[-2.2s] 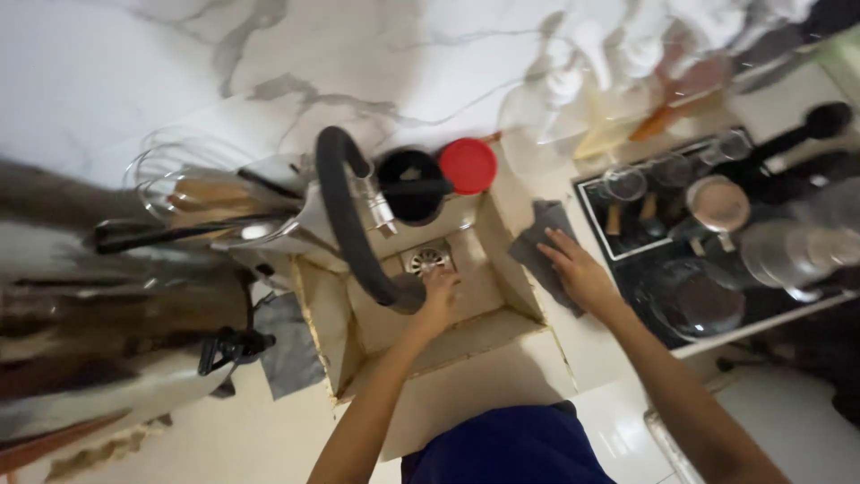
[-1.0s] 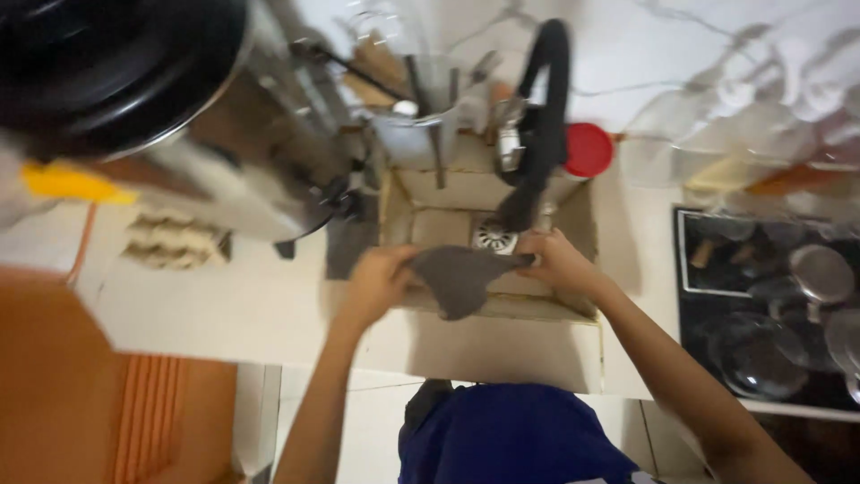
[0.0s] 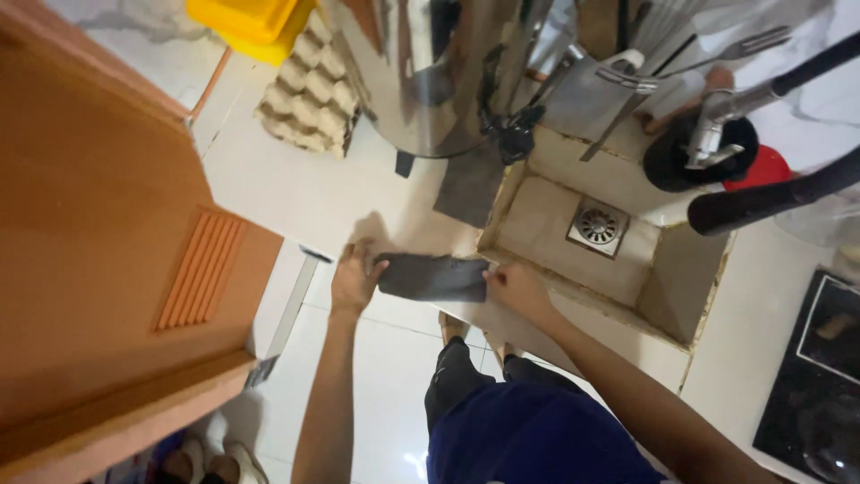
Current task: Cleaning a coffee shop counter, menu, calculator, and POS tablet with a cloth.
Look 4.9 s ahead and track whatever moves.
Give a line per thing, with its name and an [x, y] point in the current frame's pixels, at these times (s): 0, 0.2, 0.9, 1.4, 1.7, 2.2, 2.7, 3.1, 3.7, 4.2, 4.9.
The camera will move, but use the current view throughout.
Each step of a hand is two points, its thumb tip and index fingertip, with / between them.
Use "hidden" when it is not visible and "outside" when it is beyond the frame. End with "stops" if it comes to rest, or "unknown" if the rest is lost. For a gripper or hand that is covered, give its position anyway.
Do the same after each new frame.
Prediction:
dark gray cleaning cloth: [433, 278] [429, 274] [713, 391] [696, 361] [732, 330] [760, 290] stops
chrome faucet lever: [708, 145] [708, 145] [708, 145] [708, 145] [708, 145] [708, 145] [708, 145] [708, 145] [705, 139] [719, 141] [745, 144]
left hand: [388, 263]/[378, 247] [402, 276]/[394, 261] [681, 384]/[723, 365] [664, 332]/[657, 313] [728, 297]/[725, 289] [745, 285]/[769, 269] [581, 239]/[579, 231] [583, 246]/[584, 236] [695, 166]/[705, 142] [669, 143]/[683, 153] [620, 144]/[632, 149]
right hand: [484, 277]/[498, 287] [465, 294]/[454, 281] [673, 422]/[687, 398] [704, 403]/[720, 373] [694, 374]/[715, 341] [693, 318]/[731, 292] [701, 282]/[684, 265] [624, 280]/[621, 272] [608, 262]/[599, 252] [603, 255]/[600, 243] [607, 231]/[610, 204]

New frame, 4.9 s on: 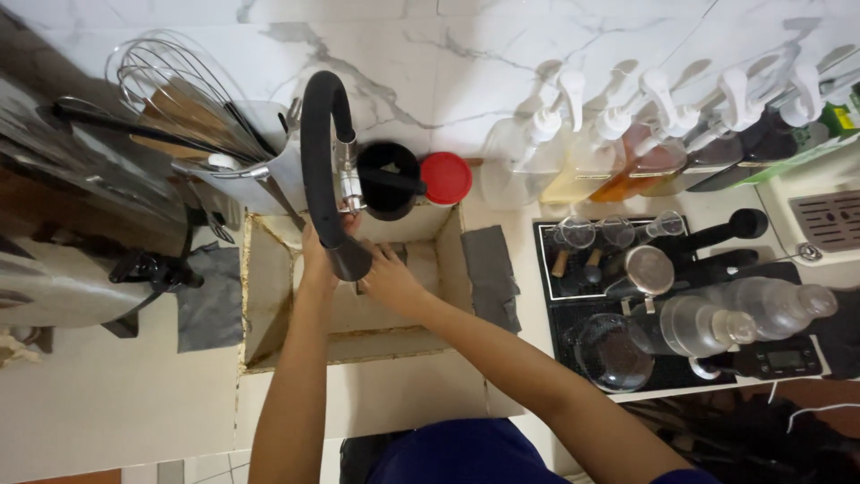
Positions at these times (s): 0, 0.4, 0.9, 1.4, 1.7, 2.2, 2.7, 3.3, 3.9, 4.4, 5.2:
black round knock box with crossbar: [387, 180] [387, 180] [387, 180] [387, 180] [387, 180] [387, 180] [436, 203] [412, 287] [421, 278] [428, 275] [403, 296]
chrome faucet lever: [351, 198] [351, 198] [351, 198] [351, 198] [351, 198] [351, 198] [368, 216] [357, 210] [371, 188] [383, 169] [383, 169]
left hand: [321, 210]/[337, 207] [351, 233]/[348, 237] [354, 242]/[379, 241] [372, 255]/[389, 244] [393, 254]/[406, 250] [378, 224]/[382, 220] [375, 223]/[386, 231] [366, 210]/[376, 213] [380, 251]/[364, 218] [367, 292]/[370, 288] [380, 287]/[379, 273]
right hand: [364, 282]/[352, 259] [364, 251]/[363, 259] [345, 274]/[347, 269] [337, 228]/[336, 239] [358, 247]/[354, 251] [430, 204]/[423, 210] [444, 233]/[439, 233] [440, 292]/[435, 292] [450, 283]/[442, 283] [454, 284]/[455, 285] [432, 288]/[433, 279]

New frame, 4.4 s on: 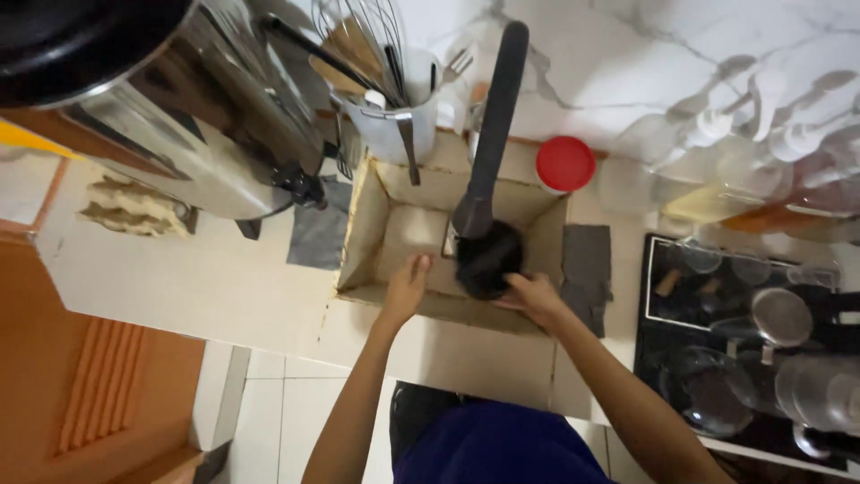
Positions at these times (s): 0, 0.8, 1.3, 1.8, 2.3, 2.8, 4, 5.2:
black round knock box with crossbar: [489, 259] [440, 293] [336, 296] outside outside outside outside outside
orange-brown door with metal knob: [74, 376] [74, 376] [74, 376] [74, 376] outside outside outside outside
left hand: [427, 259]/[430, 257] [441, 258]/[442, 244] [337, 275]/[347, 274] outside/[17, 338] outside outside outside [21, 260]/[5, 256]
right hand: [512, 275]/[512, 276] [489, 273]/[492, 265] [466, 262]/[459, 251] [67, 323]/[69, 324] outside outside outside outside

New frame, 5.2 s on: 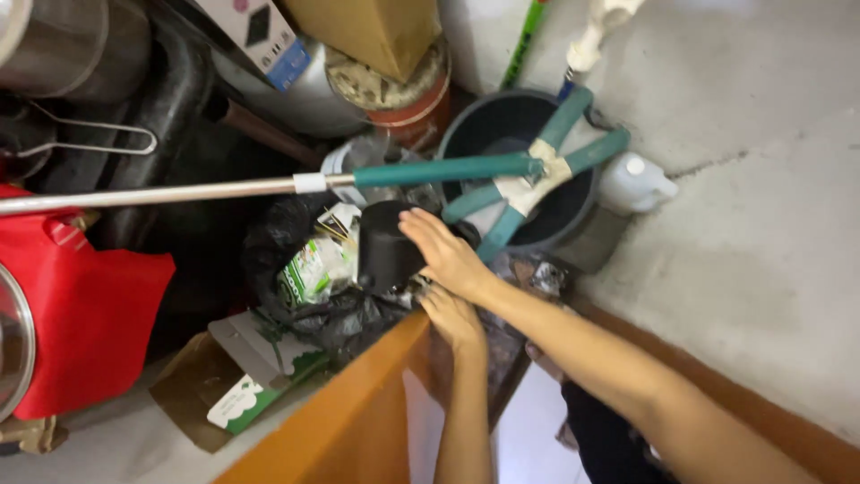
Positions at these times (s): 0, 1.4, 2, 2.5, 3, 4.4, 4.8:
black round knock box with crossbar: [392, 249] outside outside outside outside outside outside
orange-brown door with metal knob: [349, 423] hidden outside hidden hidden hidden hidden
right hand: [426, 273]/[401, 231] outside outside outside outside outside outside

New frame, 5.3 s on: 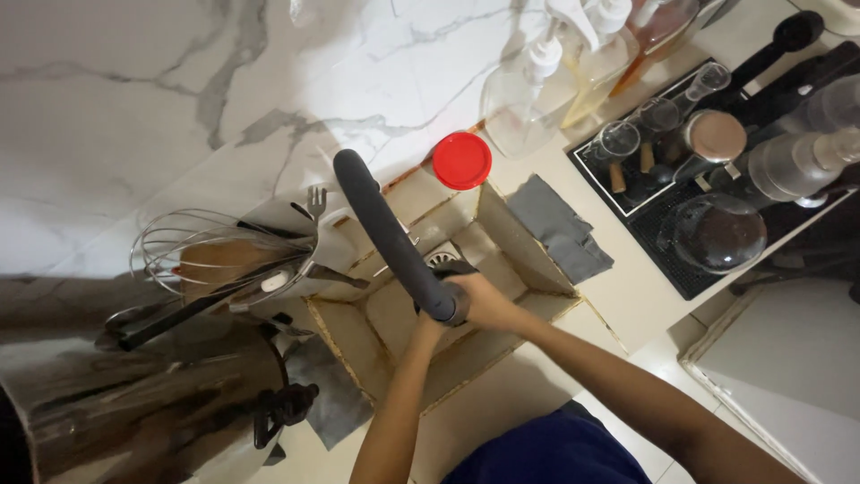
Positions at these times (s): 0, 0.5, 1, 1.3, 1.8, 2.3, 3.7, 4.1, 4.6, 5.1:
black round knock box with crossbar: [451, 284] [471, 268] [456, 249] [454, 246] [474, 275] [469, 289] [469, 294] [458, 286] [467, 290] [467, 299]
left hand: [478, 291]/[473, 280] [466, 279]/[452, 264] [461, 313]/[456, 304] [448, 299]/[444, 284] [468, 281]/[457, 262] [460, 276]/[470, 271] [427, 307]/[421, 295] [426, 304]/[420, 292] [453, 300]/[448, 286] [455, 290]/[450, 286]
right hand: [444, 307]/[437, 291] [486, 280]/[498, 251] [471, 263]/[451, 237] [470, 267]/[467, 226] [483, 261]/[482, 245] [469, 266]/[473, 252] [450, 304]/[452, 283] [443, 308]/[448, 294] [454, 306]/[458, 294] [453, 306]/[443, 297]

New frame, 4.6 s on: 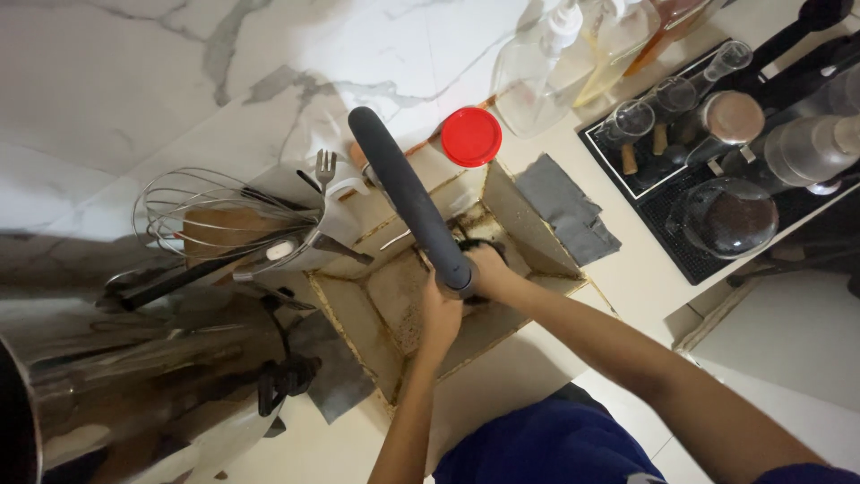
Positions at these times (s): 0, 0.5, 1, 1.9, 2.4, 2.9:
black round knock box with crossbar: [474, 270] [474, 279] [444, 267] [468, 278] [453, 271] [458, 264]
left hand: [461, 279]/[457, 264] [463, 269]/[457, 265] [443, 273]/[411, 253] [424, 278]/[457, 286] [418, 279]/[443, 278] [475, 279]/[428, 263]
right hand: [459, 287]/[464, 274] [458, 287]/[449, 277] [444, 267]/[444, 264] [493, 320]/[489, 297] [490, 305]/[486, 290] [470, 288]/[457, 272]

